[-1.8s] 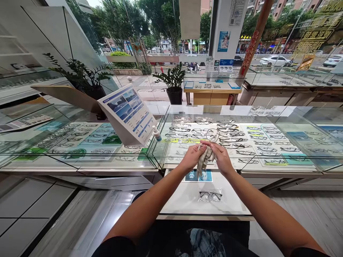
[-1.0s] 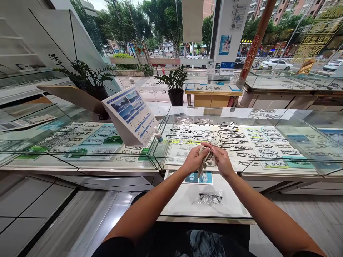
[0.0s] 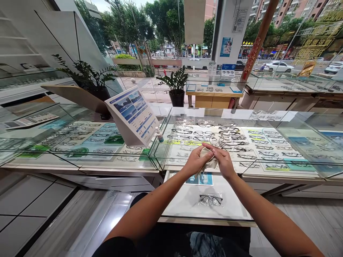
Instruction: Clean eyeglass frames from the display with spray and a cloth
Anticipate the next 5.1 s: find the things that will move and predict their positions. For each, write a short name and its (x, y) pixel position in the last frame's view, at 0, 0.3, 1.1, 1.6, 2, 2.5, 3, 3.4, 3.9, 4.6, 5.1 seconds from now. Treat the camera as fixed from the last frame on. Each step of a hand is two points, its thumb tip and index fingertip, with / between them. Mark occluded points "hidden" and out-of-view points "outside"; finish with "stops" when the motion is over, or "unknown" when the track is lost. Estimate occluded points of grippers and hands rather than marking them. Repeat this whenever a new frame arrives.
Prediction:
thin round metal eyeglasses: (212, 146) (212, 146) (213, 145) (213, 143) (211, 141) (213, 110) (203, 127) (205, 124) (206, 125) (205, 128) (206, 130)
beige cleaning cloth: (207, 156) (207, 156) (207, 155) (206, 156) (204, 154) (200, 131) (192, 128) (199, 125) (199, 128) (198, 130) (200, 132)
left hand: (215, 152)/(212, 152) (215, 152)/(212, 152) (215, 154)/(212, 151) (213, 150)/(213, 152) (210, 142)/(208, 146) (204, 114)/(202, 124) (198, 112)/(198, 125) (207, 123)/(202, 123) (210, 120)/(204, 117) (211, 123)/(205, 123) (203, 110)/(200, 123)
right hand: (212, 149)/(204, 145) (213, 149)/(204, 144) (215, 147)/(204, 143) (215, 145)/(206, 143) (209, 142)/(200, 139) (216, 109)/(204, 112) (203, 125)/(195, 132) (205, 123)/(199, 133) (207, 122)/(199, 132) (204, 130)/(196, 138) (204, 129)/(196, 138)

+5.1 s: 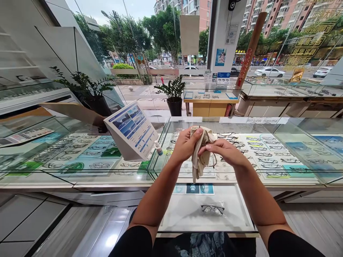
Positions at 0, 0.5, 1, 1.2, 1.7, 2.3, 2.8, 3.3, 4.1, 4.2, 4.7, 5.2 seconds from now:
thin round metal eyeglasses: (206, 146) (205, 147) (206, 144) (206, 144) (207, 142) (213, 139) (213, 145) (214, 155) (206, 128) stops
beige cleaning cloth: (201, 148) (199, 149) (200, 144) (200, 144) (196, 144) (186, 133) (191, 137) (189, 142) (177, 133) (177, 134) (173, 132) (174, 134)
left hand: (203, 128)/(201, 138) (211, 143)/(205, 138) (202, 133)/(203, 137) (206, 140)/(204, 135) (195, 125)/(196, 135) (200, 139)/(195, 127) (207, 152)/(203, 129) (206, 163)/(204, 137) (202, 140)/(183, 122) (203, 138)/(183, 123) (198, 141)/(183, 124) (195, 138)/(185, 123)
right hand: (205, 146)/(197, 154) (206, 149)/(197, 156) (207, 143)/(201, 151) (206, 142)/(200, 152) (207, 142)/(201, 151) (216, 136)/(211, 148) (213, 140)/(212, 156) (229, 141)/(207, 163) (217, 142)/(225, 122) (218, 140)/(225, 122) stops

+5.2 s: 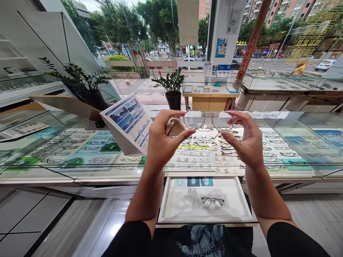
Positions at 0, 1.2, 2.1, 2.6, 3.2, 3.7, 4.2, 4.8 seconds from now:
beige cleaning cloth: (175, 127) (183, 127) (181, 128) (181, 126) (182, 128) stops
left hand: (197, 131)/(186, 115) (202, 127)/(191, 115) (202, 127)/(189, 115) (200, 126)/(190, 111) (201, 125)/(184, 108) (200, 125)/(182, 109) (200, 128)/(180, 109) (201, 128)/(184, 110)
right hand: (220, 132)/(228, 113) (224, 129)/(231, 112) (223, 127)/(229, 114) (223, 129)/(233, 113) (221, 128)/(231, 111) (221, 127)/(232, 111) (220, 127)/(230, 112) (232, 123)/(229, 114)

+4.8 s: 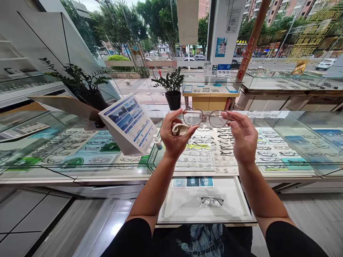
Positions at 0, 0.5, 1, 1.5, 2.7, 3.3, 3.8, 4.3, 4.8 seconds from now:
thin round metal eyeglasses: (206, 117) (210, 125) (212, 139) (210, 129) (206, 129) (206, 128) (207, 128) hidden hidden
beige cleaning cloth: (179, 129) (183, 130) (188, 135) (187, 127) (188, 138) hidden hidden hidden hidden
left hand: (199, 128)/(182, 110) (203, 132)/(192, 111) (203, 143)/(204, 122) (200, 131)/(195, 115) (204, 127)/(202, 129) (202, 127)/(201, 128) (200, 130)/(200, 131) (200, 130)/(200, 129) (204, 128)/(202, 124)
right hand: (230, 123)/(227, 114) (239, 116)/(223, 119) (209, 140)/(212, 143) (209, 129)/(211, 132) (209, 125)/(209, 130) (209, 128)/(208, 129) (209, 128)/(211, 130) (217, 122)/(218, 125) (222, 111)/(225, 122)

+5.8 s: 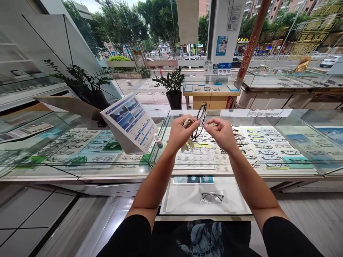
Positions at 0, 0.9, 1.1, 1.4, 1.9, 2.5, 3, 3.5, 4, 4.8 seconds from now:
beige cleaning cloth: (188, 139) (191, 143) (194, 144) (194, 144) (195, 142) (192, 139) (192, 146) (193, 150) (179, 148) (176, 152)
black round eyeglasses: (199, 121) (202, 127) (203, 128) (204, 127) (201, 125) (189, 120) (201, 125) (202, 122) (213, 118) (213, 118)
left hand: (203, 122)/(197, 126) (202, 129)/(200, 132) (203, 131)/(201, 133) (206, 131)/(202, 133) (203, 127)/(201, 129) (191, 119)/(190, 121) (205, 126)/(202, 129) (201, 124)/(197, 126) (184, 133)/(182, 127) (163, 142)/(159, 135)
right hand: (202, 125)/(206, 130) (224, 121)/(223, 124) (230, 117)/(230, 115) (208, 126)/(225, 116) (217, 127)/(221, 110) (216, 129)/(215, 116) (197, 135)/(197, 126) (198, 133)/(197, 125) (208, 127)/(204, 120) (207, 130)/(203, 124)

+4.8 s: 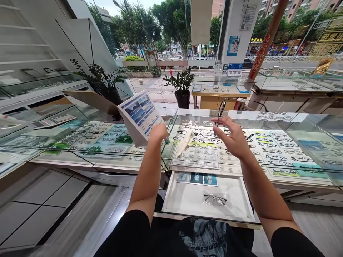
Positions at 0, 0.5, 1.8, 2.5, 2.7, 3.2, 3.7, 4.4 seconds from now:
black round eyeglasses: (220, 116) (220, 117) (218, 118) (218, 118) (218, 118) (204, 132) (203, 133) (214, 122)
small white spray bottle: (166, 139) (166, 139) (169, 115) (178, 119) (183, 120) (188, 126) (191, 129) (198, 132)
left hand: (170, 138)/(167, 131) (171, 139)/(167, 132) (166, 100)/(172, 92) (187, 113)/(189, 112) (186, 110)/(193, 111) (191, 113)/(191, 132) (198, 119)/(190, 134) (210, 127)/(196, 139)
right hand: (213, 128)/(210, 121) (214, 128)/(210, 121) (213, 128)/(209, 123) (213, 128)/(209, 122) (212, 128)/(209, 123) (204, 137)/(198, 137) (204, 138)/(197, 139) (214, 126)/(206, 124)

